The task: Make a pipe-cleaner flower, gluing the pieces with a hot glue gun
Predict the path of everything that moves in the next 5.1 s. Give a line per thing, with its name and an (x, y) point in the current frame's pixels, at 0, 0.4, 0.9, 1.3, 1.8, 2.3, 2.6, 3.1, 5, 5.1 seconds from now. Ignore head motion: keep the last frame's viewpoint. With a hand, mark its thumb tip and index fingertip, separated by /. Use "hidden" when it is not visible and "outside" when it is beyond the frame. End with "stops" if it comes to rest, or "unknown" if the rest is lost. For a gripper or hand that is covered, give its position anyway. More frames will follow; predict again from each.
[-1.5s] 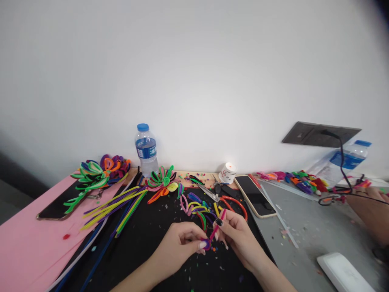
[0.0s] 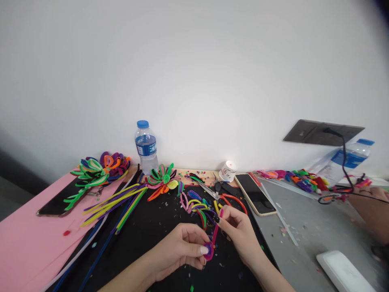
magenta and purple pipe-cleaner coil: (210, 249) (210, 246) (206, 238) (208, 246) (208, 248) (209, 248) (209, 249) (208, 244) (200, 222) (199, 221)
pink hot glue gun: hidden hidden hidden hidden (302, 209) (302, 209) (302, 209) (302, 209) (285, 194) (266, 200)
left hand: (210, 252)/(209, 244) (209, 249)/(208, 242) (204, 241)/(204, 232) (206, 248)/(207, 241) (205, 253)/(207, 243) (206, 250)/(203, 242) (207, 253)/(204, 244) (207, 248)/(203, 240) (200, 224)/(195, 219) (200, 223)/(194, 219)
right hand: (216, 218)/(227, 227) (222, 213)/(228, 222) (220, 220)/(217, 211) (214, 227)/(219, 231) (215, 240)/(219, 238) (213, 228)/(220, 231) (217, 218)/(225, 226) (222, 212)/(227, 220) (271, 200)/(269, 200) (256, 209)/(252, 212)

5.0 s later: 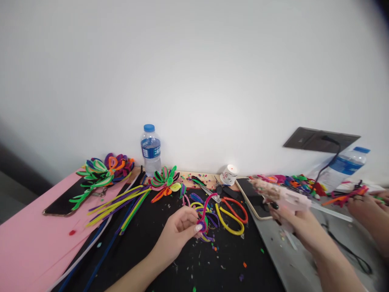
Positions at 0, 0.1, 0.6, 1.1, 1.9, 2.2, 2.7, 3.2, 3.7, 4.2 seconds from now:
pink hot glue gun: (284, 199) (266, 204) (236, 219) stops
right hand: (271, 204)/(269, 204) (257, 213)/(253, 215) (232, 228)/(233, 233) (231, 231)/(229, 228) (231, 234)/(233, 236) (230, 234)/(231, 234) (229, 235)/(229, 231) (231, 231)/(232, 231) (232, 232)/(233, 233) (231, 232)/(231, 230)

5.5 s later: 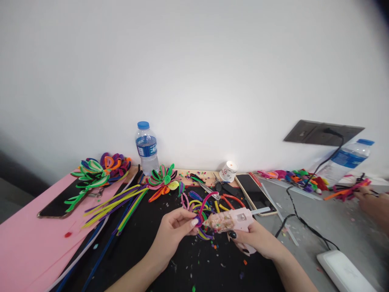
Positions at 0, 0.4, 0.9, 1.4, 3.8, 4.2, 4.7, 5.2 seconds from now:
magenta and purple pipe-cleaner coil: (199, 219) (199, 220) (200, 222) (201, 224) (202, 226) (203, 228) (198, 218) (194, 216)
pink hot glue gun: (233, 221) (233, 220) (233, 218) (234, 218) (294, 204) stops
left hand: (197, 220)/(196, 219) (198, 221)/(196, 220) (199, 223)/(198, 224) (200, 225)/(198, 225) (201, 226)/(198, 226) (202, 228)/(200, 227) (196, 219)/(195, 218) (193, 216)/(192, 214)
right hand: (230, 232)/(232, 234) (230, 231)/(233, 234) (230, 229)/(234, 232) (230, 229)/(234, 233) (284, 199)/(285, 198) (212, 208)/(210, 210) (218, 216)/(217, 216) (217, 222)/(210, 226)

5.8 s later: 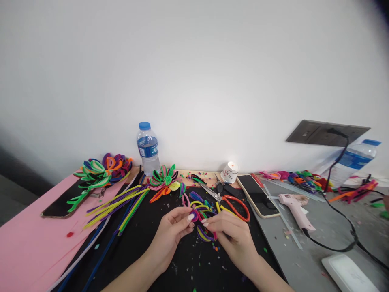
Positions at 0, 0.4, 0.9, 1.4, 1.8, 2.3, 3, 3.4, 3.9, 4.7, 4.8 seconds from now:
left hand: (193, 216)/(192, 211) (194, 216)/(193, 210) (198, 218)/(196, 215) (196, 217)/(195, 214) (195, 216)/(193, 213) (196, 216)/(193, 212) (194, 216)/(195, 211) (195, 217)/(194, 212) (196, 216)/(195, 209) (202, 225)/(197, 212) (202, 227)/(197, 214)
right hand: (214, 227)/(206, 232) (213, 227)/(205, 235) (218, 219)/(215, 221) (216, 226)/(207, 233) (215, 227)/(205, 233) (215, 224)/(209, 230) (216, 222)/(211, 224) (214, 224)/(209, 228) (213, 225)/(208, 230) (215, 221)/(211, 224) (215, 221)/(212, 223)

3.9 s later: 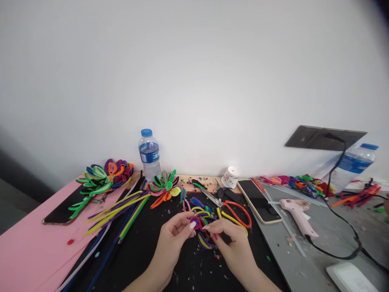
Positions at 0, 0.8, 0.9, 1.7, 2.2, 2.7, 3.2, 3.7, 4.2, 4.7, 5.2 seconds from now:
magenta and purple pipe-cleaner coil: (196, 222) (199, 226) (199, 227) (198, 228) (199, 232) (199, 233) (198, 233) (197, 229) (200, 234) stops
left hand: (197, 223)/(196, 216) (203, 232)/(197, 218) (203, 234)/(198, 220) (202, 236)/(199, 220) (204, 242)/(200, 225) (204, 243)/(199, 231) (204, 241)/(199, 229) (203, 237)/(196, 226) (206, 242)/(199, 229) (205, 239)/(198, 228) (207, 242)/(199, 230)
right hand: (213, 232)/(209, 237) (216, 228)/(212, 230) (216, 227)/(212, 230) (215, 228)/(212, 231) (215, 230)/(213, 232) (214, 229)/(211, 232) (213, 229)/(212, 229) (211, 230)/(214, 233) (208, 231)/(208, 230) (211, 228)/(216, 232) (211, 230)/(214, 231)

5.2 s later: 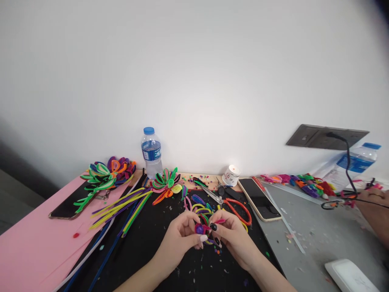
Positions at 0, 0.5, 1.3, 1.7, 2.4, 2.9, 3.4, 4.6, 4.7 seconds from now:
right hand: (212, 225)/(215, 227) (210, 230)/(214, 232) (216, 220)/(220, 230) (217, 214)/(218, 220) (219, 214)/(224, 227) (219, 213)/(225, 227) (218, 214)/(218, 225) (215, 221)/(217, 229) (214, 221)/(217, 232)

